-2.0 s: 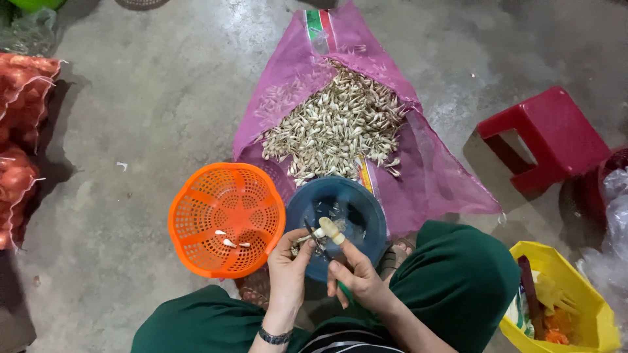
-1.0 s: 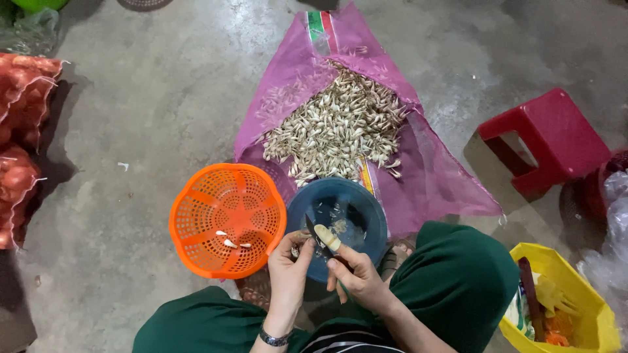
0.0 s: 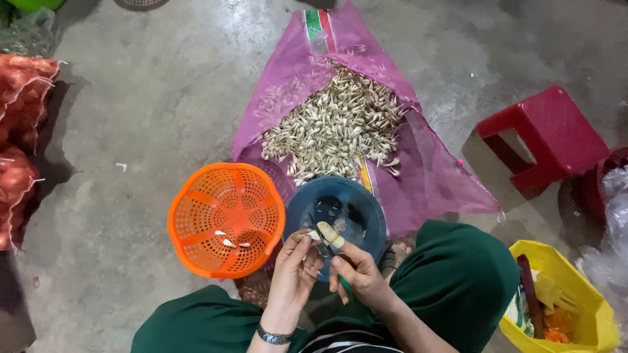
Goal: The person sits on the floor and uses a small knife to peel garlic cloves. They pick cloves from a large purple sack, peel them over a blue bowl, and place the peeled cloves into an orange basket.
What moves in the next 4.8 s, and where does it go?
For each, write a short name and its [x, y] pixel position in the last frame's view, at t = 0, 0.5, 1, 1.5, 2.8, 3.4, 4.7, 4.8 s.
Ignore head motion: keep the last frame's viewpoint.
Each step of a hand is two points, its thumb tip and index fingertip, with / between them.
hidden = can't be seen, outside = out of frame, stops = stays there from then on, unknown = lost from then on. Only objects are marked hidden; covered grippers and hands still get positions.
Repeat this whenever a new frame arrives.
small knife with green handle: [333, 258] [324, 258] [336, 258] [336, 245] [327, 262] [331, 264] stops
garlic clove: [313, 235] [315, 232] [313, 233] [312, 235] hidden hidden [213, 244] [213, 244]
garlic clove: hidden hidden hidden hidden hidden [271, 240] [310, 239] [311, 238]
left hand: [304, 240]/[310, 231] [308, 243]/[310, 230] [306, 242]/[310, 230] [299, 245]/[298, 232] [305, 256]/[309, 249] [275, 245]/[270, 215] [307, 247]/[308, 239] [307, 246]/[308, 239]
right hand: [335, 261]/[324, 238] [328, 266]/[325, 225] [336, 258]/[326, 226] [335, 252]/[325, 222] [325, 264]/[317, 240] [333, 261]/[319, 231] [332, 261]/[316, 237] [333, 259]/[316, 237]

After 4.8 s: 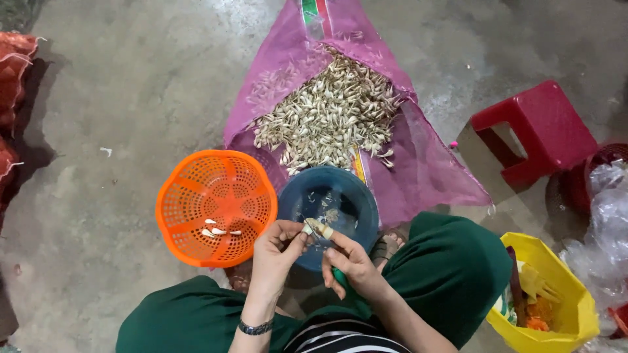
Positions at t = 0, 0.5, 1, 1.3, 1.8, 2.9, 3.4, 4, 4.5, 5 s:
garlic clove: [307, 229] [307, 231] [309, 233] [311, 236] [309, 228] [307, 225] [308, 227] [316, 223] stops
right hand: [330, 250]/[313, 229] [329, 250]/[312, 229] [329, 249]/[313, 231] [330, 248]/[317, 232] [326, 253]/[317, 218] [331, 252]/[320, 221] [333, 248]/[319, 221] [326, 253]/[324, 213] stops

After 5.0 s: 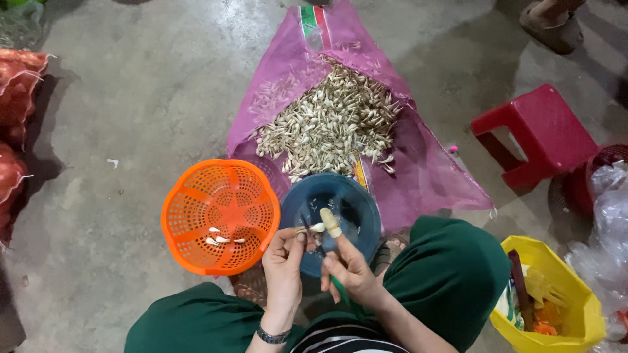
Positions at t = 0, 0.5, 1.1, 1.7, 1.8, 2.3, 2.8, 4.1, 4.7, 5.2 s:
small knife with green handle: [323, 256] [330, 251] [324, 249] [321, 253] [322, 258] [325, 260] [321, 253] [335, 250] [342, 258] [329, 248]
garlic clove: [316, 227] [313, 228] [307, 232] [311, 226] [309, 227] [312, 231] [305, 228] [305, 227] [254, 231] [217, 233]
left hand: [302, 238]/[305, 233] [299, 236]/[304, 231] [297, 237]/[299, 237] [299, 236]/[299, 227] [302, 236]/[300, 228] [307, 239]/[303, 232] [302, 237]/[303, 226] [298, 232]/[298, 222] [300, 254]/[306, 240] [286, 174]/[284, 177]
right hand: [326, 261]/[328, 215] [332, 253]/[324, 226] [326, 259]/[315, 234] [325, 258]/[318, 221] [325, 258]/[317, 220] [326, 256]/[317, 220] [328, 259]/[315, 233] [334, 246]/[326, 219] [341, 247]/[336, 228] [336, 273]/[332, 249]

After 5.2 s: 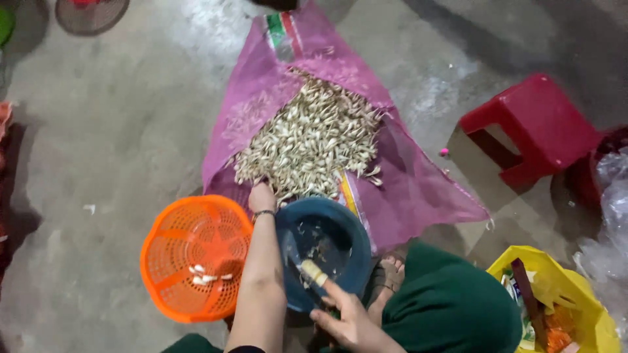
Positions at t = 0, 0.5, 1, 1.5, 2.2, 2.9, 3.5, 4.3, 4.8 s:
small knife with green handle: [308, 281] [340, 286] [321, 288] [302, 301] [299, 305] [308, 307] [306, 309] [312, 305] [298, 303]
garlic clove: hidden [265, 182] [276, 247] [268, 258] [284, 288] stops
left hand: [268, 188]/[266, 190] [270, 186]/[265, 189] [267, 247]/[271, 234] [259, 266]/[263, 258] [276, 292]/[273, 281] [279, 295]/[275, 285] [281, 299]/[279, 289] [278, 297]/[274, 287] [276, 297]/[273, 288]
right hand: [316, 310]/[313, 279] [335, 305]/[326, 266] [329, 308]/[310, 271] [315, 318]/[296, 281] [306, 321]/[289, 279] [308, 309]/[291, 280] [308, 309]/[292, 285] [315, 307]/[296, 274] [305, 317]/[289, 280]

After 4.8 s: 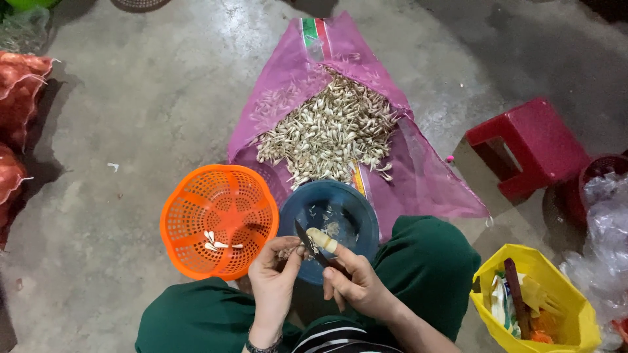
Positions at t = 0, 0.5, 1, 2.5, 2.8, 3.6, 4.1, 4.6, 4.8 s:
small knife with green handle: [321, 258] [323, 255] [322, 254] [328, 258] [320, 259] [329, 262] [322, 257] [322, 255] [335, 259]
right hand: [327, 270]/[314, 238] [329, 263]/[318, 237] [327, 267]/[318, 226] [332, 261]/[320, 227] [326, 271]/[316, 231] [332, 259]/[319, 227] [327, 266]/[316, 228] [328, 265]/[316, 230] [339, 255]/[324, 230]

